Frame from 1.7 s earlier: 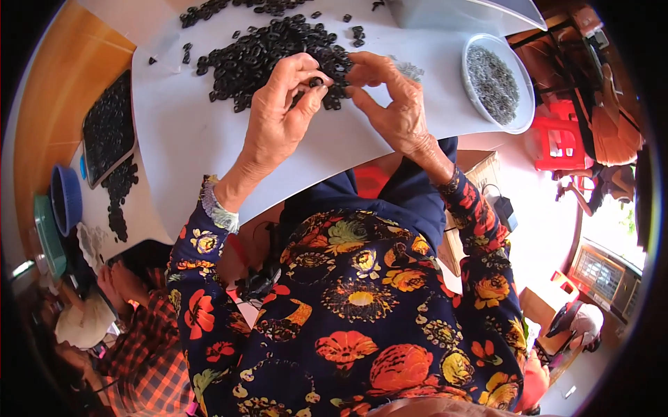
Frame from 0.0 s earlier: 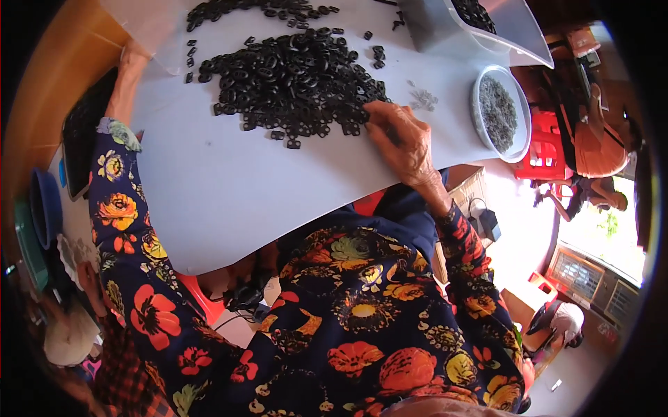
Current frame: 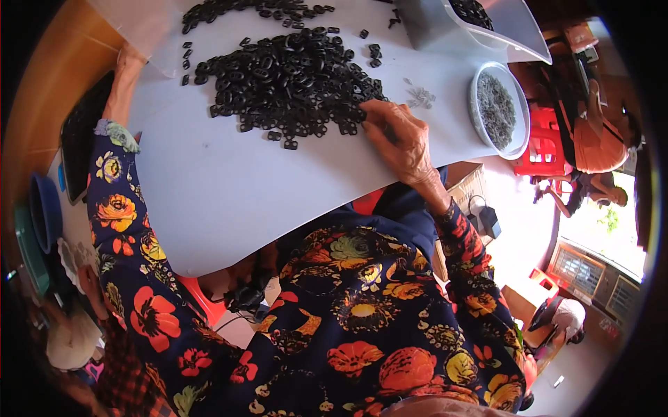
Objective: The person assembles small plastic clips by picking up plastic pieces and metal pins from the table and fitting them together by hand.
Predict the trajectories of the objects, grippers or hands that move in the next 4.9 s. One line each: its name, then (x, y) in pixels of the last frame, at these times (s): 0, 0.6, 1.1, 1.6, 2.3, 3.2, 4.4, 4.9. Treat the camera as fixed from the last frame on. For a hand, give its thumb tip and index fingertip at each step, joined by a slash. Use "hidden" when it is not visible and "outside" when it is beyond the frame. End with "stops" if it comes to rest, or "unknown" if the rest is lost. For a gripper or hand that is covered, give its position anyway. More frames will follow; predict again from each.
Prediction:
clear plastic bin: (139, 25) outside outside outside stops
black plastic clip frame: hidden hidden hidden hidden hidden (329, 58) (386, 131) (386, 137)
left hand: (162, 27)/(164, 20) (161, 64)/(162, 57) (170, 65)/(169, 62) (340, 117)/(341, 118) (371, 152)/(370, 148) (332, 65)/(333, 58) (313, 57)/(322, 44) (337, 76)/(339, 69)
right hand: (373, 125)/(368, 106) (373, 126)/(369, 109) (369, 127)/(365, 111) (363, 24)/(356, 16) (329, 2)/outside (336, 53)/(330, 54) (392, 132)/(391, 127) (392, 141)/(392, 134)

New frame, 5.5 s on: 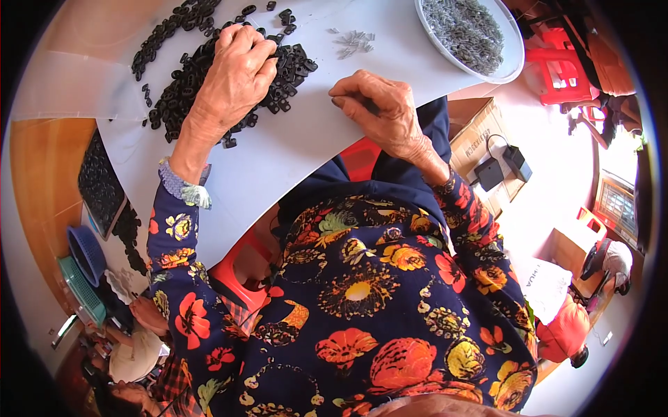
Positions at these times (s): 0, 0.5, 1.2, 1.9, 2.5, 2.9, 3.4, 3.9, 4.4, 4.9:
black plastic clip frame: (334, 100) (331, 91) (306, 72) (310, 111) (330, 116) (322, 100) (323, 93) (324, 88) (325, 89) (330, 91)
small metal spring pin: hidden hidden hidden hidden hidden hidden (330, 72) (312, 70) (326, 80) (328, 85)
left hand: (268, 60)/(272, 51) (267, 61)/(269, 54) (301, 79)/(305, 72) (304, 112)/(311, 108) (327, 118)/(328, 113) (318, 100)/(323, 100) (317, 93)/(323, 94) (318, 90)/(324, 91) (319, 92)/(323, 91) (324, 94)/(326, 94)
right hand: (342, 103)/(339, 95) (337, 95)/(335, 85) (317, 76)/(315, 72) (333, 26)/(328, 19) (339, 21)/(337, 20) (337, 29)/(336, 22) (339, 73)/(333, 67) (325, 74)/(317, 71) (331, 73)/(320, 66) (332, 76)/(324, 66)

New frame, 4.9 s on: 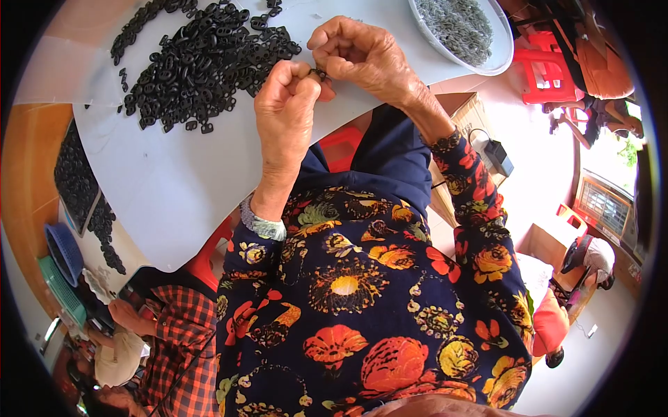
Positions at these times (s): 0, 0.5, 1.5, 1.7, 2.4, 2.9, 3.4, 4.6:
black plastic clip frame: (319, 74) (319, 73) (317, 70) (318, 71) (304, 76) (311, 63) (312, 66) (306, 66)
left hand: (312, 77)/(315, 78) (317, 76)/(322, 73) (316, 78)/(318, 79) (316, 76)/(318, 76) (283, 73)/(293, 73) outside (242, 19)/(247, 5) (262, 17)/(259, 11)
right hand: (323, 59)/(315, 49) (322, 61)/(319, 64) (314, 55)/(317, 63) (313, 55)/(314, 63) (310, 72)/(310, 68) stops

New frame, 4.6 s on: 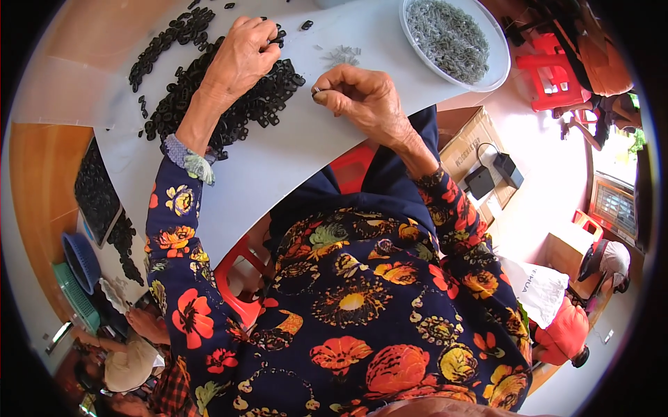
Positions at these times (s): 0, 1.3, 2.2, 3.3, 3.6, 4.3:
black plastic clip frame: (315, 94) (320, 82) (325, 67) (317, 84) (319, 78) (309, 106)
black oval plastic piece: (267, 44) (308, 70) hidden hidden hidden hidden
left hand: (272, 44)/(268, 39) (303, 60)/(311, 58) (340, 226)/(341, 227) (255, 66)/(263, 55) (260, 51)/(256, 49) (288, 47)/(292, 39)
right hand: (319, 98)/(319, 93) (327, 80)/(323, 72) (332, 64)/(330, 57) (328, 82)/(322, 74) (329, 77)/(323, 69) (322, 103)/(316, 94)

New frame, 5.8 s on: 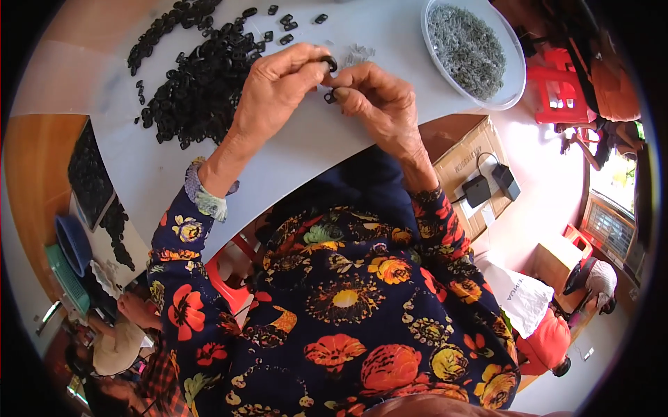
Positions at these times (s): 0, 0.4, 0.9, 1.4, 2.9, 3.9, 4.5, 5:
black plastic clip frame: (330, 97) (333, 92) (337, 85) (336, 85) (332, 84) (331, 86) (332, 91) (339, 88)
black oval plastic piece: (328, 64) (328, 76) (326, 63) (329, 73) (331, 75) (330, 80) (332, 87) (338, 85)
left hand: (321, 67)/(325, 62) (322, 81)/(326, 83) (318, 72)/(317, 92) (316, 75)/(311, 93) (320, 72)/(315, 78) (319, 74)/(318, 84) (319, 82)/(319, 91) (327, 77)/(328, 87)
right hand: (341, 95)/(335, 89) (343, 92)/(338, 87) (347, 82)/(342, 74) (350, 82)/(345, 72) (346, 84)/(344, 68) (324, 101)/(334, 74) (325, 103)/(336, 81) (330, 99)/(343, 82)

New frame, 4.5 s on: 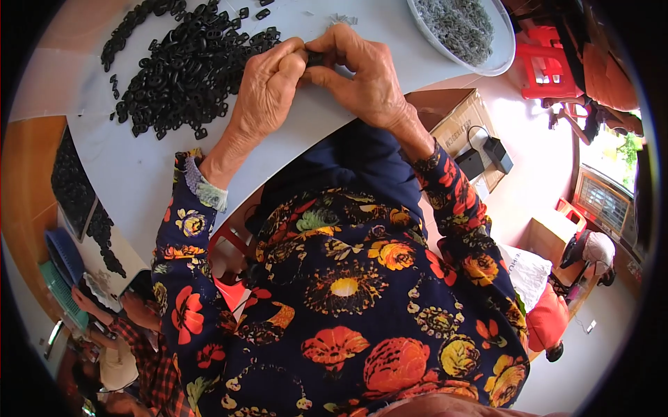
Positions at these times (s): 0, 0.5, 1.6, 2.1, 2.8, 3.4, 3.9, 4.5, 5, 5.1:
black plastic clip frame: (314, 62) (321, 57) outside hidden hidden hidden hidden hidden hidden hidden
black oval plastic piece: (313, 57) (320, 54) outside hidden hidden hidden hidden hidden hidden hidden
small metal spring pin: hidden hidden hidden hidden (336, 51) (318, 33) (307, 43) (305, 45) (301, 42) (301, 42)
left hand: (299, 52)/(299, 63) (308, 46)/(309, 58) (325, 59)/(318, 94) (332, 66)/(329, 89) (283, 12)/(279, 8) (288, 37)/(296, 42) (299, 49)/(303, 57) (302, 54)/(302, 55) (296, 55)/(299, 48) (296, 54)/(298, 50)
right hand: (307, 75)/(318, 51) (312, 70)/(325, 51) (320, 1)/outside (325, 14)/(322, 9) (346, 55)/(346, 49) (327, 36)/(319, 29) (319, 42)/(310, 31) (314, 43)/(308, 42) (308, 44)/(303, 42) (307, 47)/(303, 42)

